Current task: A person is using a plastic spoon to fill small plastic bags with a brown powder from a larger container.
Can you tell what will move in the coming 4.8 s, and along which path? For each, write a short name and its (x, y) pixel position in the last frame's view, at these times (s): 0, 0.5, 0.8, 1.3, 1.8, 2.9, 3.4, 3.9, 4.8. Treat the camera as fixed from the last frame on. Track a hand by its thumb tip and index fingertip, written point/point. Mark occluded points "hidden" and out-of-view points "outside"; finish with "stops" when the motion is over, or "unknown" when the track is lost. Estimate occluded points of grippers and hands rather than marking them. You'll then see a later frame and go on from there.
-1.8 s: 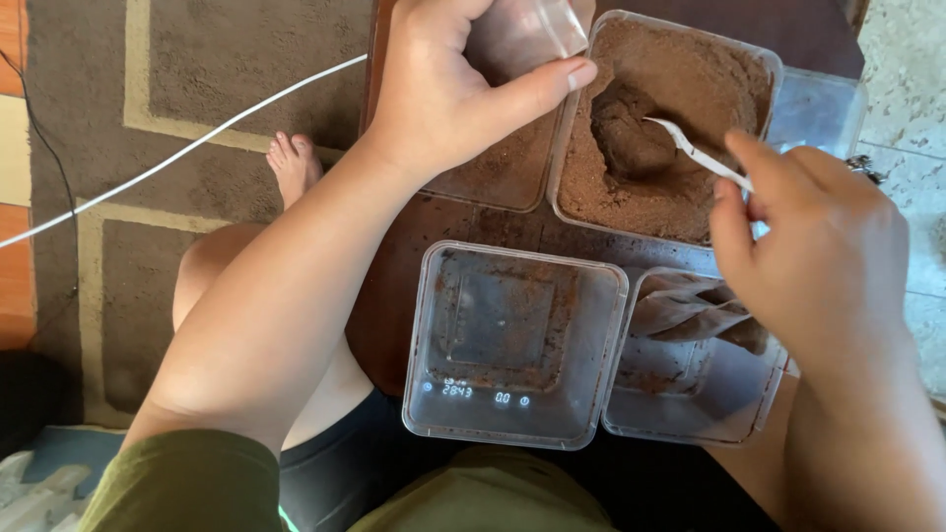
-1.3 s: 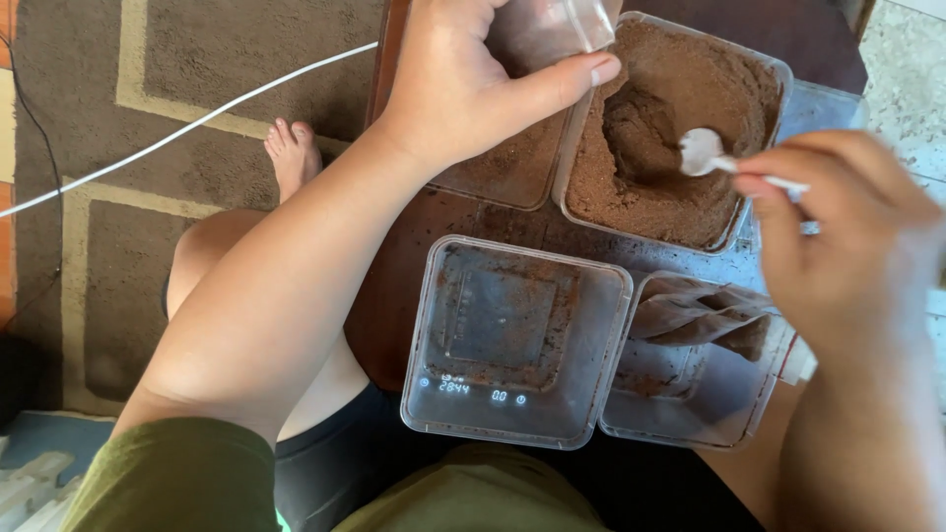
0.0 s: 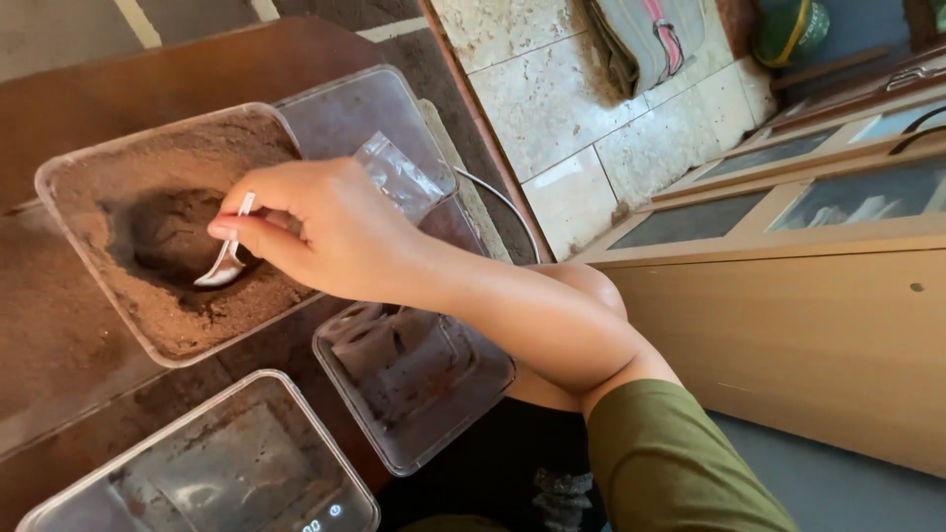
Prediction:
white plastic spoon: (231, 248) (197, 267) (199, 260) (199, 274) (180, 259) (221, 229) (280, 189) (283, 177) (291, 153)
small clear zip bag: hidden hidden hidden outside outside hidden hidden (6, 314) outside
right hand: (216, 224)/(225, 234) (190, 250)/(205, 252) (187, 247)/(200, 256) (206, 272)/(223, 257) (205, 257)/(218, 243) (262, 222)/(248, 219) (348, 149)/(355, 179) unknown

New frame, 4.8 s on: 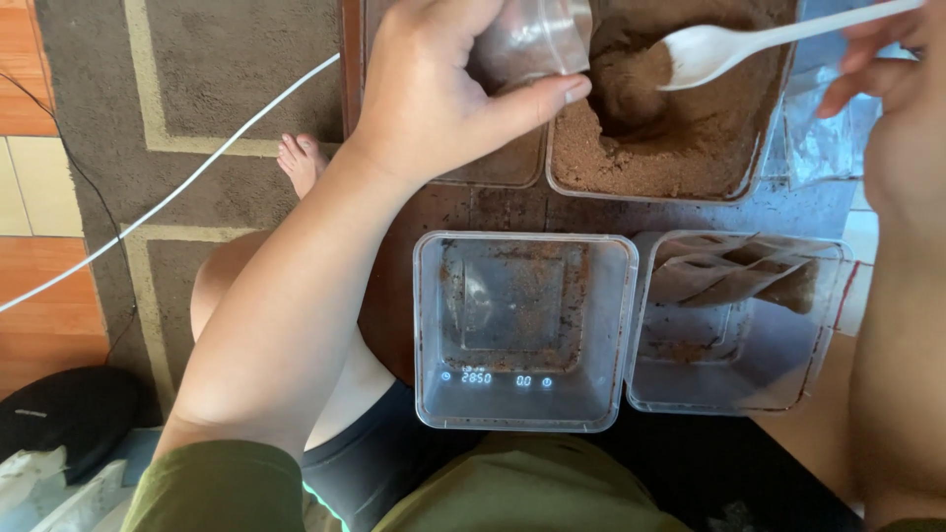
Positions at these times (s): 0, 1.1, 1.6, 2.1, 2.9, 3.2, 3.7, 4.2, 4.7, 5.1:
white plastic spoon: (776, 35) outside (912, 193) outside (787, 146) (736, 124) (829, 126) (815, 243) (727, 452) (849, 272)
small clear zip bag: (532, 41) (429, 40) (448, 402) (454, 502) (279, 399) (285, 413) (366, 509) (591, 402) (582, 383) (575, 377)
left hand: (572, 81)/(514, 33) (436, 84)/(459, 50) (468, 461)/(481, 315) outside/(458, 423) (324, 381)/(291, 397) (334, 402)/(305, 409) (427, 501)/(382, 493) (632, 422)/(602, 374) (633, 405)/(598, 339) (615, 400)/(587, 359)
right hand: (909, 31)/(864, 21) outside outside outside (834, 187)/(828, 157) (803, 144)/(779, 123) (934, 167)/(906, 141) outside/(933, 256) (853, 496)/(804, 462) outside

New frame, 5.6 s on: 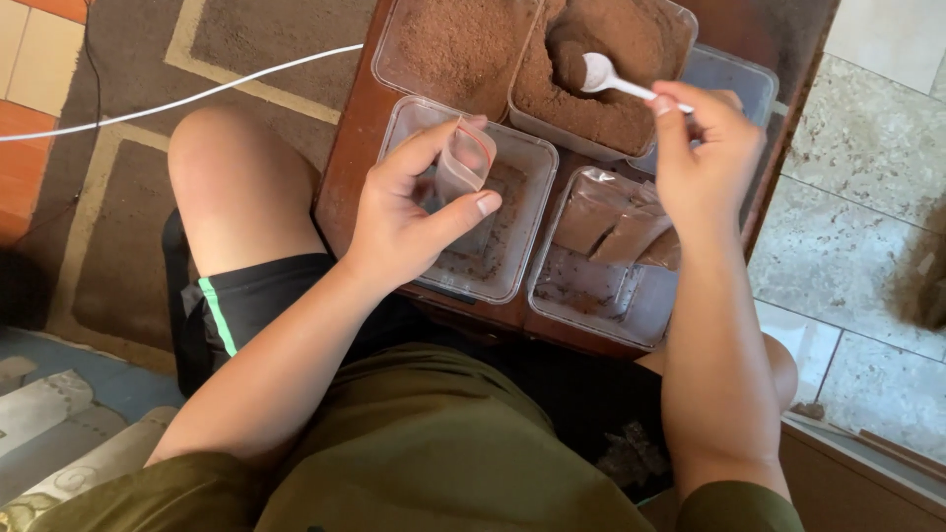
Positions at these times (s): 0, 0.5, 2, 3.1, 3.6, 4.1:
white plastic spoon: (625, 86) (682, 118) (653, 98) (614, 187) (685, 118) (638, 91)
small clear zip bag: (464, 163) (478, 177) (484, 184) (481, 182) (461, 176) (447, 177)
left hand: (491, 195)/(477, 141) (505, 207)/(486, 145) (510, 214)/(494, 152) (510, 212)/(494, 154) (493, 207)/(469, 145) (477, 207)/(451, 145)
right hand: (663, 101)/(654, 87) (765, 143)/(747, 136) (674, 113)/(664, 99) (699, 203)/(679, 195) (768, 154)/(749, 144) (679, 100)/(666, 87)

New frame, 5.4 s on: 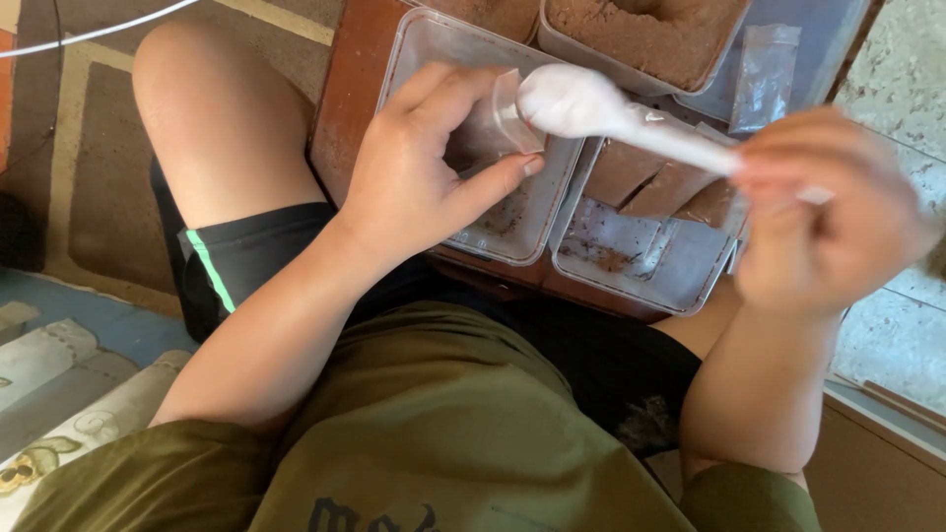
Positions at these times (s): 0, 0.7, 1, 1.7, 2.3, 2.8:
white plastic spoon: (658, 136) outside (747, 36) (802, 23) (862, 31) (701, 73)
left hand: (531, 159)/(512, 80) (509, 158)/(482, 71) (520, 156)/(491, 68) (526, 153)/(500, 70) (516, 151)/(491, 67) (528, 147)/(498, 63)
right hand: (774, 165)/(732, 171) outside (858, 55)/(841, 47) (841, 48)/(817, 32) (826, 16)/(806, 29) (828, 89)/(803, 85)

